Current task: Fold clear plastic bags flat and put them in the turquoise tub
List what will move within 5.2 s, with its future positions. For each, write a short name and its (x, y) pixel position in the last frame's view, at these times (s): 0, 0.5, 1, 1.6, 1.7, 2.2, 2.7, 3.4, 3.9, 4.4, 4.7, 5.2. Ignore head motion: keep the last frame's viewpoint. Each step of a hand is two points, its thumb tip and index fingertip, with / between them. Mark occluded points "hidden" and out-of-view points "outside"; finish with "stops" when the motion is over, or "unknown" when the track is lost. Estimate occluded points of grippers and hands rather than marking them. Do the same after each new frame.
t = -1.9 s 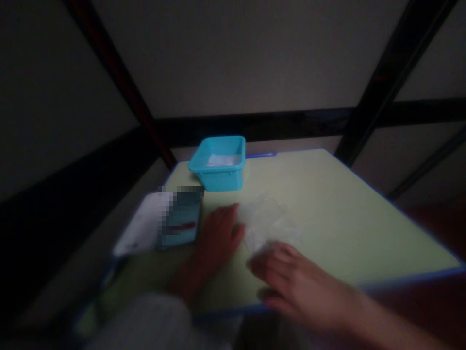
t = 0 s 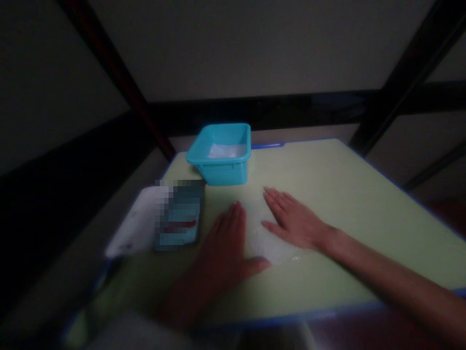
clear plastic bag: (267, 229) (265, 230) (271, 227) (280, 212) (280, 212) (270, 228) stops
right hand: (263, 226)/(263, 196) (262, 227)/(263, 196) (277, 214)/(281, 187) (238, 238)/(243, 207) unknown

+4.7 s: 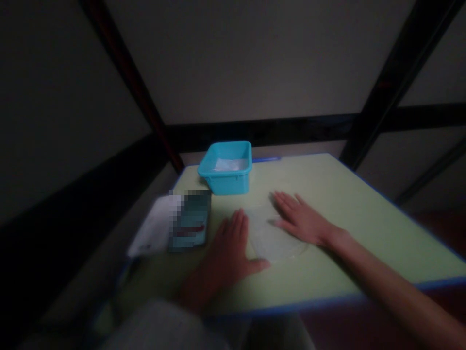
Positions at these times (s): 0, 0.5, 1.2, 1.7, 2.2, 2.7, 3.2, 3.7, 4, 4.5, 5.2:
left hand: (263, 263)/(248, 220) (262, 264)/(247, 220) (262, 265)/(244, 219) (263, 267)/(245, 219) (265, 268)/(246, 218) (262, 268)/(245, 218) (257, 263)/(242, 212) (275, 265)/(258, 217) stops
right hand: (276, 223)/(273, 196) (271, 235)/(269, 204) (271, 235)/(268, 204) (272, 236)/(269, 203) (278, 227)/(274, 195) (273, 236)/(270, 204) (272, 235)/(269, 203) (273, 235)/(269, 203) (274, 234)/(270, 201) (285, 220)/(284, 192) (272, 227)/(267, 200)

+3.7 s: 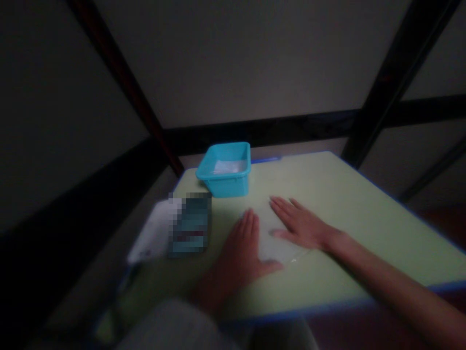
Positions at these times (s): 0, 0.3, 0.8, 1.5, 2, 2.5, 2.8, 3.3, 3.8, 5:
left hand: (277, 268)/(259, 218) (280, 269)/(260, 219) (280, 268)/(259, 219) (278, 268)/(259, 218) (279, 269)/(261, 217) (272, 260)/(256, 215) (263, 260)/(252, 219) (269, 264)/(252, 220) (269, 266)/(253, 220) (269, 271)/(251, 220)
right hand: (274, 237)/(270, 204) (275, 236)/(270, 202) (286, 221)/(284, 193) (272, 229)/(267, 201) (272, 228)/(267, 201) (271, 227)/(267, 199) (271, 228)/(266, 200) (277, 225)/(272, 198) (270, 229)/(263, 200) (274, 226)/(268, 200)

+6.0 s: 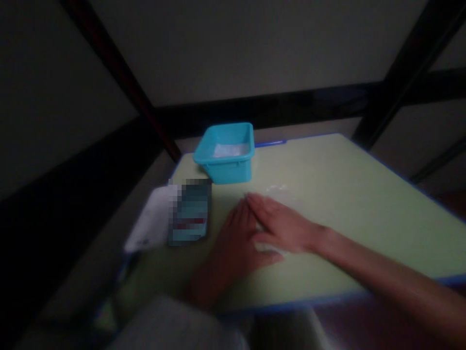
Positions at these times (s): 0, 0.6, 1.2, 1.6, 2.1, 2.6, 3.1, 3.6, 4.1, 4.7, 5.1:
clear plastic bag: (282, 208) (279, 227) (278, 225) (279, 222) (276, 223) (279, 225) (280, 223) (282, 219) (282, 217) (282, 217) (280, 213)
left hand: (278, 260)/(261, 209) (273, 259)/(254, 209) (274, 259)/(254, 209) (274, 260)/(251, 206) (266, 258)/(250, 205) (269, 260)/(249, 207) (266, 262)/(247, 201) (238, 221)/(251, 207) (239, 220)/(251, 202) (244, 222)/(254, 212) (244, 221)/(252, 216)
right hand: (253, 241)/(249, 200) (269, 220)/(267, 191) (269, 228)/(263, 193) (267, 235)/(260, 200) (266, 233)/(261, 199) (279, 237)/(271, 199) (303, 240)/(292, 207) (272, 273)/(273, 272) (275, 271)/(271, 268) (285, 264)/(285, 272) (292, 250)/(292, 261)

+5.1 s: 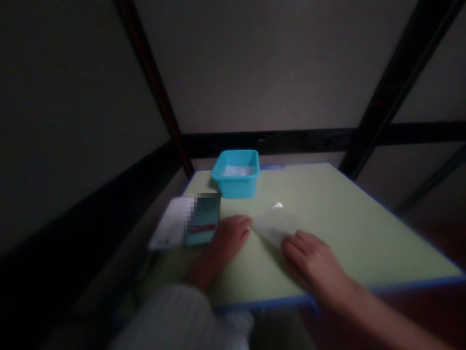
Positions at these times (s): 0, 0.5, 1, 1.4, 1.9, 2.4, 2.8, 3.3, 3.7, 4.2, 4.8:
clear plastic bag: (278, 224) (278, 225) (280, 220) (298, 247) (299, 258) (286, 236) (286, 234) (284, 234) (280, 236) (274, 233) (271, 233)
left hand: (247, 230)/(254, 227) (246, 219)/(247, 223) (249, 206)/(245, 208) (252, 232)/(255, 235) (262, 220)/(257, 209) (258, 213)/(255, 197) (252, 207)/(253, 193) (260, 211)/(259, 195) (255, 212)/(255, 195) (247, 232)/(246, 215) (245, 231)/(241, 209)
right hand: (287, 252)/(288, 262) (304, 224)/(299, 229) (326, 207)/(322, 212) (356, 240)/(352, 243) (322, 218)/(329, 228) (301, 211)/(303, 213) (302, 210)/(299, 208) (307, 215)/(304, 214) (305, 225)/(308, 223) (306, 231)/(306, 231) (295, 242)/(277, 199)

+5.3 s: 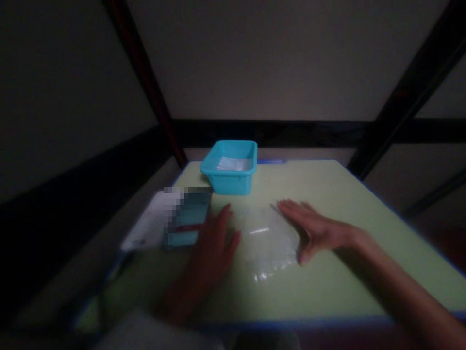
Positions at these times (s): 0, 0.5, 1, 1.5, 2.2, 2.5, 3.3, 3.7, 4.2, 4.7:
clear plastic bag: (268, 242) (281, 233) (275, 235) (269, 238) (271, 238) (270, 239) (269, 239) (269, 240) (268, 227) (267, 228)
left hand: (236, 232)/(232, 209) (302, 253)/(281, 214) (284, 257)/(268, 218) (253, 260)/(245, 218) (244, 246)/(251, 229) (244, 245)/(253, 231) (245, 246)/(254, 235) (248, 248)/(255, 237) (263, 272)/(267, 254) (260, 258)/(266, 258)
right hand: (299, 264)/(277, 206) (290, 256)/(276, 207) (292, 260)/(275, 207) (293, 250)/(278, 205) (314, 260)/(306, 257) (315, 266)/(308, 267) (314, 265)/(311, 268) (314, 264)/(311, 268) (311, 259)/(298, 254) (305, 253)/(293, 246)

